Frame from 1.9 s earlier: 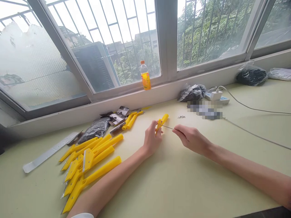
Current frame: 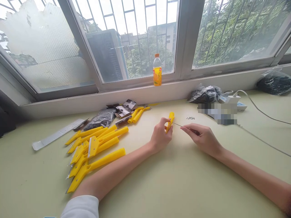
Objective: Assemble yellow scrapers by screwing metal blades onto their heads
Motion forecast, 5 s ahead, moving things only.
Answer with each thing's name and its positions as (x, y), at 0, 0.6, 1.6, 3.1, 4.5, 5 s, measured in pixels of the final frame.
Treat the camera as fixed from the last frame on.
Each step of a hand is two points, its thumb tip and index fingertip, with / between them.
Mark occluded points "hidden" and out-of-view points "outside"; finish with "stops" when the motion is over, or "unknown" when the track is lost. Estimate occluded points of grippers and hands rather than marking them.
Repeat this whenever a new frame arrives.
yellow scraper handle: (170, 121) (175, 122) (177, 123) (174, 120) (171, 119) (171, 119)
small screwdriver: (183, 127) (186, 121) (184, 124) (186, 127) (186, 125) (187, 125)
left hand: (173, 127)/(171, 123) (176, 131)/(179, 129) (179, 134)/(180, 131) (175, 126)/(171, 126) stops
right hand: (184, 130)/(183, 132) (184, 129)/(184, 126) (182, 132)/(180, 130) (187, 130)/(182, 129) (189, 126)/(186, 127) (190, 125)/(189, 130)

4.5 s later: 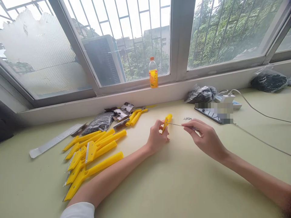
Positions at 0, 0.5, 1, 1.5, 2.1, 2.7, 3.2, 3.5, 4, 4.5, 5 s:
small screwdriver: (182, 126) (183, 126) (184, 125) (182, 127) (182, 128) (182, 127) (184, 125) (188, 123) (194, 125) (194, 126) (206, 128)
small screw: hidden hidden hidden hidden hidden hidden (171, 121) (176, 120) (182, 124) stops
left hand: (169, 128)/(167, 127) (170, 128)/(166, 127) (170, 127)/(166, 126) (169, 127)/(166, 126) (170, 127)/(166, 126) (170, 126)/(165, 126) (170, 126)/(165, 126) (170, 126)/(165, 126) (170, 126)/(165, 126) (170, 126)/(166, 126) (176, 131)/(172, 130)
right hand: (186, 127)/(183, 128) (186, 126)/(186, 131) (186, 127)/(187, 131) (182, 130)/(186, 133) (182, 130)/(186, 134) (182, 129)/(187, 134) (186, 127)/(191, 132) (189, 124)/(195, 129) (194, 124)/(201, 131) (196, 123)/(204, 128) (175, 133)/(172, 119)

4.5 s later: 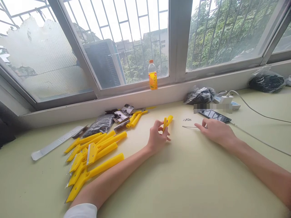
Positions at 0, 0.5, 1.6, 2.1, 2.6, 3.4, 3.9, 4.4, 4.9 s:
yellow scraper handle: (168, 122) (171, 123) (175, 127) (175, 128) (174, 128) (168, 131) (154, 138) stops
small screwdriver: (194, 127) (201, 130) stops
yellow scraper clamp plate: hidden (169, 130) (179, 133) (178, 134) (178, 132) (175, 137) (162, 146) stops
left hand: (170, 127)/(166, 127) (175, 132)/(172, 131) (182, 137)/(184, 134) (183, 138)/(182, 134) (180, 135)/(181, 131) (178, 142)/(178, 135) (164, 151)/(166, 143) (162, 151)/(163, 142) (162, 150)/(163, 142)
right hand: (196, 124)/(204, 129) (174, 134)/(172, 120) (182, 131)/(177, 133) (181, 131)/(178, 135) (181, 130)/(174, 123) (187, 119)/(185, 116) (156, 112)/(156, 111) (162, 117)/(162, 120) (164, 121)/(162, 121)

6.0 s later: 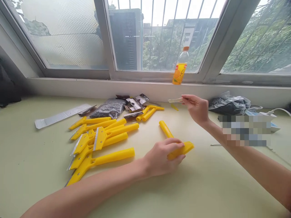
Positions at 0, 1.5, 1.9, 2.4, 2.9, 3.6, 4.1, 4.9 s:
yellow scraper handle: (172, 139) (179, 142) (177, 142) (181, 144) (183, 145) (189, 149) (195, 153) (196, 156)
yellow scraper clamp plate: (181, 151) (197, 164) (192, 168) (198, 180) stops
metal scraper blade: (176, 101) (184, 155) (195, 161) (191, 158) (189, 158) (190, 163) (196, 168) (198, 171)
left hand: (185, 158)/(187, 148) (189, 164)/(190, 153) (184, 165)/(188, 148) (190, 166)/(194, 151) (191, 166)/(196, 153) (187, 168)/(188, 162) (193, 173)/(189, 170) (196, 177)/(205, 156)
right hand: (183, 101)/(180, 99) (205, 157)/(195, 156) (217, 162)/(212, 162) (206, 160)/(198, 160) (206, 161)/(202, 163) (208, 164)/(208, 164) (212, 167)/(218, 165) (213, 169)/(222, 171)

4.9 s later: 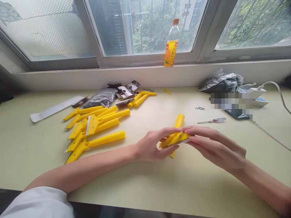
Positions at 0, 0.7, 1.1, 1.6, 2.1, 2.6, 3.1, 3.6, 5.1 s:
yellow scraper handle: (176, 132) (176, 133) (176, 133) (176, 133) (181, 128) (172, 121) (172, 122) (168, 122) (165, 126)
yellow scraper clamp plate: (173, 154) (173, 154) (173, 154) (173, 154) (173, 154) (173, 154) (170, 142) (177, 131) (156, 125)
metal scraper blade: (176, 143) (176, 144) (174, 144) (174, 144) (180, 144) (158, 116) (154, 119) (153, 122) (151, 122)
left hand: (176, 149)/(184, 130) (175, 150)/(186, 132) (176, 149)/(186, 135) (175, 148)/(187, 136) (172, 146)/(185, 142) (164, 123)/(162, 120) (160, 120)/(158, 119) (158, 116)/(159, 119) (154, 112)/(162, 120)
right hand: (190, 141)/(190, 139) (188, 142)/(186, 140) (189, 141)/(186, 140) (189, 143)/(185, 141) (190, 144)/(184, 143) (185, 143)/(177, 137) (183, 146)/(174, 145) (188, 134)/(184, 134) (158, 110)/(161, 112)

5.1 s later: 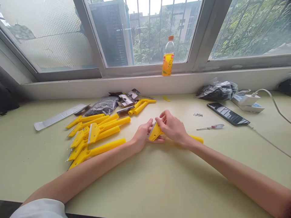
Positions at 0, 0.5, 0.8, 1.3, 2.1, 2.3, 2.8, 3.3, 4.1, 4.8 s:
yellow scraper handle: (165, 133) (166, 132) (167, 132) (172, 134) (177, 141) (177, 140) (178, 141) (178, 140) (178, 140) (168, 139)
small screwdriver: (211, 128) (211, 128) (211, 128) (211, 128) (211, 128) (211, 128) (214, 124) (217, 120) (211, 123) (162, 128)
yellow scraper clamp plate: (156, 132) (156, 131) (156, 131) (160, 132) (162, 136) (160, 136) stops
metal scraper blade: (151, 130) (153, 129) (153, 129) (159, 126) (160, 130) (158, 129) (159, 128) (158, 127) (158, 128) hidden
left hand: (154, 120)/(161, 127) (158, 126)/(159, 129) (159, 126)/(159, 130) (164, 131)/(164, 131) (168, 136)/(165, 137) (167, 133)/(163, 135) (166, 133)/(164, 135) (167, 133)/(164, 134) (166, 132)/(164, 134) (166, 134)/(168, 134)
right hand: (157, 118)/(161, 120) (158, 130)/(165, 135) (157, 129)/(170, 136) (162, 134)/(169, 138) (184, 133)/(183, 128) (215, 122)/(214, 120) (216, 126)/(215, 125) (216, 126)/(217, 123) (209, 126)/(212, 127) (165, 131)/(168, 136)

